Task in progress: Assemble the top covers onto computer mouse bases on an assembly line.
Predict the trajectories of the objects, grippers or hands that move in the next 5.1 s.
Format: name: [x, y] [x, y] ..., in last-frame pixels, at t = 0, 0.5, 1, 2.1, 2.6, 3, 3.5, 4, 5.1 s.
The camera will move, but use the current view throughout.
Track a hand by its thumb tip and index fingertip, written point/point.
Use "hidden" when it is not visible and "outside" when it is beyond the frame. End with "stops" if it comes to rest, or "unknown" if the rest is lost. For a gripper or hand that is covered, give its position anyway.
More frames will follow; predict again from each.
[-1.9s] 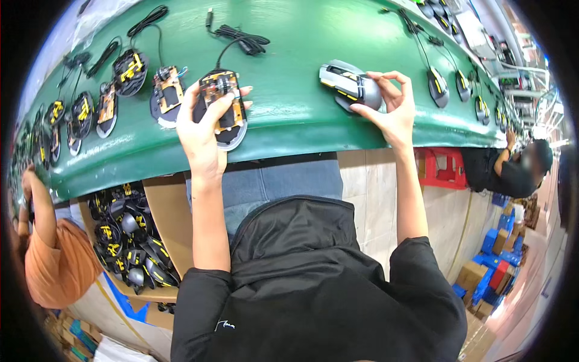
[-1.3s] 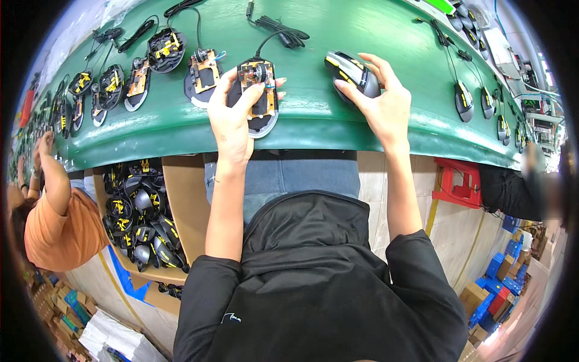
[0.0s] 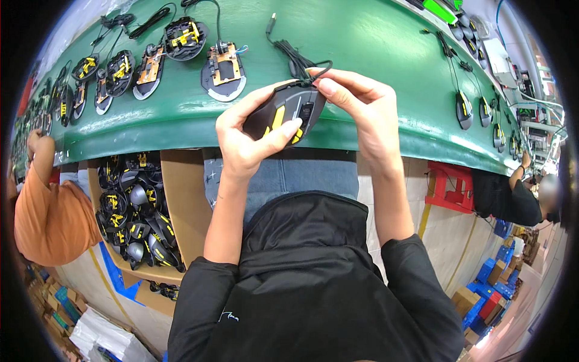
wired mouse base with circuit board: [282, 116] [303, 124] [301, 139] [304, 154] [298, 172] [301, 186] [299, 189] [307, 173] [266, 160]
gray and yellow mouse top cover: [288, 114] [309, 123] [306, 138] [309, 152] [303, 171] [304, 186] [302, 189] [306, 179] [266, 168]
left hand: [294, 126]/[283, 85] [308, 141]/[301, 101] [308, 156]/[305, 115] [312, 162]/[308, 125] [302, 179]/[303, 139] [308, 191]/[307, 155] [306, 192]/[303, 157] [309, 189]/[307, 152] [227, 167]/[244, 130]
right hand: [327, 80]/[322, 66] [315, 85]/[316, 83] [339, 92]/[339, 73] [336, 122]/[342, 114] [351, 140]/[347, 133] [357, 158]/[341, 149] [346, 150]/[341, 149] [323, 177]/[324, 153] [283, 204]/[290, 154]

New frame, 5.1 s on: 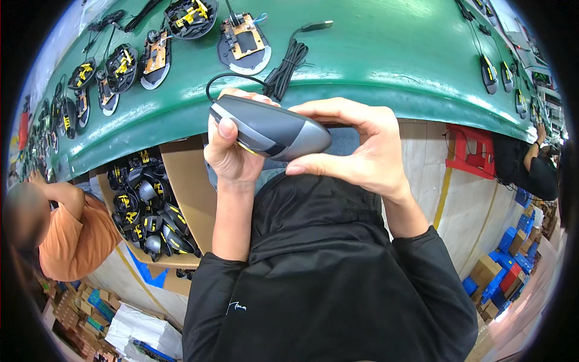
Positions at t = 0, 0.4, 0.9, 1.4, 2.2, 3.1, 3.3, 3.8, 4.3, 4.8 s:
wired mouse base with circuit board: [270, 119] [390, 50] [476, 78] [492, 85] stops
gray and yellow mouse top cover: [270, 128] [391, 35] [477, 76] [494, 81] stops
wired mouse base with circuit board: [243, 44] [243, 44] [239, 51] [237, 47] [249, 75] [232, 77] [237, 76] [257, 82] [251, 75] [247, 75]
gray and yellow mouse top cover: [191, 17] [191, 17] [191, 17] [191, 17] [191, 17] [191, 17] [191, 17] [186, 8] [373, 29] [362, 30]
left hand: [228, 132]/[246, 93] [285, 80]/[294, 65] [249, 67]/[213, 53] [262, 63]/[213, 43] [249, 51]/[265, 35] [241, 50]/[247, 38] [255, 48]/[248, 36] [274, 49]/[263, 37] [268, 55]/[267, 37] [270, 53]/[268, 37]
right hand: [295, 169]/[297, 111] [383, 64]/[372, 52] [471, 75]/[469, 76] [429, 59]/[438, 57] [283, 49]/[286, 42] [277, 98]/[266, 81] [283, 94]/[272, 81] [197, 16]/outside [414, 41]/[409, 30] [351, 36]/[373, 14]

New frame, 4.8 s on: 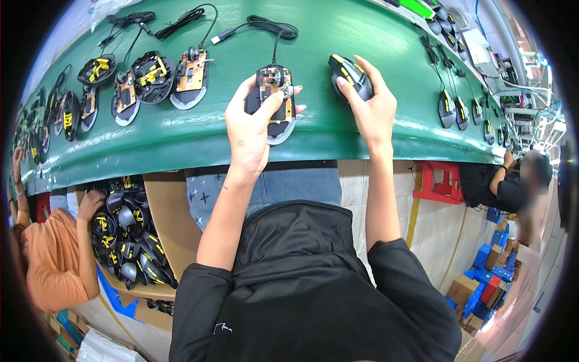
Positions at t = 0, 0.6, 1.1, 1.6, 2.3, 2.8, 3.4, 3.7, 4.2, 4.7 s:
wired mouse base with circuit board: [273, 103] [256, 115] [270, 117] [296, 114] [435, 95] [437, 110] [446, 120] stops
gray and yellow mouse top cover: [350, 78] [273, 98] [280, 103] [295, 119] [435, 92] [437, 109] [446, 117] stops
wired mouse base with circuit board: [190, 79] [190, 79] [190, 79] [190, 79] [190, 79] [190, 79] [198, 101] [200, 96] [221, 84] [234, 123]
gray and yellow mouse top cover: [153, 77] [153, 77] [153, 77] [153, 77] [153, 77] [153, 77] [151, 83] [151, 59] [349, 78] [362, 94]
left hand: [282, 90]/[279, 76] [255, 84]/[269, 68] [273, 91]/[279, 74] [300, 118]/[295, 98] [271, 98]/[286, 87] [242, 96]/[244, 85] [224, 102]/[190, 85] [226, 100]/[187, 84] [236, 77]/[203, 68] [246, 102]/[253, 86]
right hand: [341, 83]/[358, 65] [274, 113]/[299, 72] [303, 84]/[307, 63] [308, 122]/[315, 92] [441, 91]/[440, 89] [425, 113]/[446, 113] [163, 100]/[158, 69] [165, 63]/[174, 50] [381, 73]/[371, 74] [248, 63]/[251, 62]

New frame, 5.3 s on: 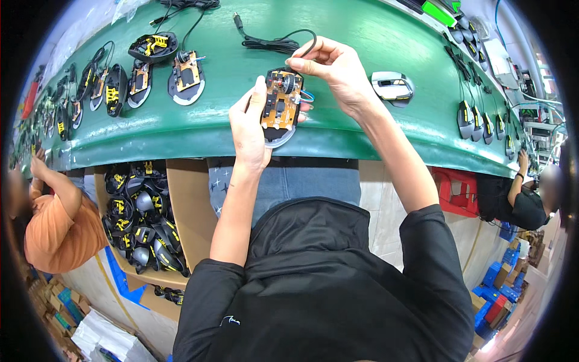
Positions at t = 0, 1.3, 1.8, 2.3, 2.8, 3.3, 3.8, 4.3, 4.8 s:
wired mouse base with circuit board: [280, 107] [291, 127] [286, 121] [280, 123] [274, 119] [278, 122] [269, 124] [260, 128] [270, 136]
gray and yellow mouse top cover: [393, 88] [393, 88] [393, 88] [393, 88] [393, 88] [402, 89] [314, 106] [266, 119] [270, 132]
left hand: [257, 79]/[287, 81] [275, 83]/[303, 93] [260, 86]/[287, 91] [257, 88]/[283, 87] [286, 98]/[281, 91] [285, 102]/[280, 90] [279, 101]/[277, 83] [261, 94]/[268, 78] [268, 110]/[269, 92]
right hand: [292, 65]/[296, 61] [300, 89]/[304, 67] [313, 104]/[318, 98] [305, 103]/[319, 89] [295, 138]/[288, 129] [408, 102]/[408, 72] [311, 106]/[332, 72] [272, 132]/[282, 88] [292, 144]/[307, 100]

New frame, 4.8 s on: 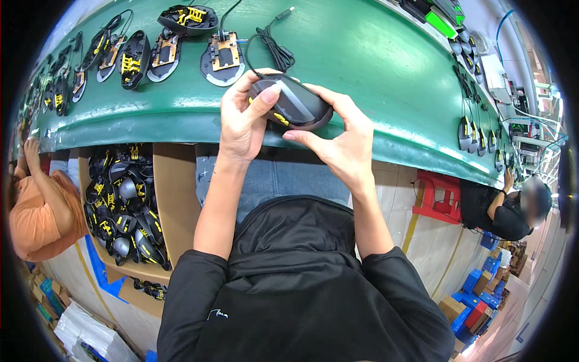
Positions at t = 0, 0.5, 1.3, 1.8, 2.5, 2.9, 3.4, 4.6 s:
wired mouse base with circuit board: [289, 108] [302, 103] [451, 130] [455, 132] [464, 134] stops
gray and yellow mouse top cover: [291, 102] [299, 109] [452, 128] [455, 129] [464, 132] stops
wired mouse base with circuit board: [223, 59] [223, 59] [223, 59] [223, 59] [252, 83] [266, 85] [249, 83] [259, 87]
gray and yellow mouse top cover: [188, 19] [188, 19] [188, 19] [188, 19] [188, 19] [188, 19] [188, 19] [361, 69]
left hand: [276, 90]/[277, 74] [247, 96]/[259, 76] [246, 77]/[258, 64] [226, 65]/[215, 58] [256, 73]/[228, 63] [279, 73]/[271, 54] [260, 68]/[258, 54] [263, 73]/[261, 57]
right hand: [292, 131]/[314, 88] [292, 137]/[307, 99] [456, 127]/[456, 137] [447, 134]/[460, 139] [264, 47]/[273, 47] [293, 65]/[301, 55] [272, 118]/[266, 97] [353, 73]/[377, 53]

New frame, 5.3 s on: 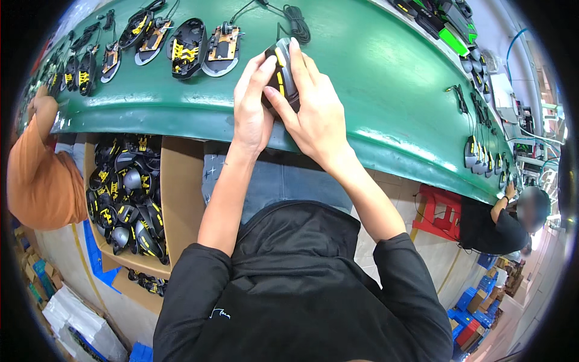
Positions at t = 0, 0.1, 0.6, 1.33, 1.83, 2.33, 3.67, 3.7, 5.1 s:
wired mouse base with circuit board: [273, 83] [277, 83] [304, 110] [443, 130] [462, 145] [462, 145] [455, 144] [454, 144] [456, 132]
gray and yellow mouse top cover: [282, 74] [283, 73] [305, 105] [448, 128] [462, 142] [462, 142] [456, 142] [455, 143] [456, 129]
left hand: [264, 61]/[279, 50] [277, 65]/[280, 53] [293, 87]/[292, 74] [287, 83]/[296, 77] [287, 81]/[295, 75] [227, 80]/[232, 72] [227, 75]/[236, 73] [229, 76]/[239, 74] [267, 97]/[268, 90]
right hand: [269, 96]/[297, 44] [266, 102]/[292, 48] [308, 127]/[324, 94] [452, 129]/[450, 130] [424, 100]/[433, 94] [238, 83]/[231, 60] [441, 149]/[450, 158] [441, 150]/[450, 158] [194, 83]/[195, 56]

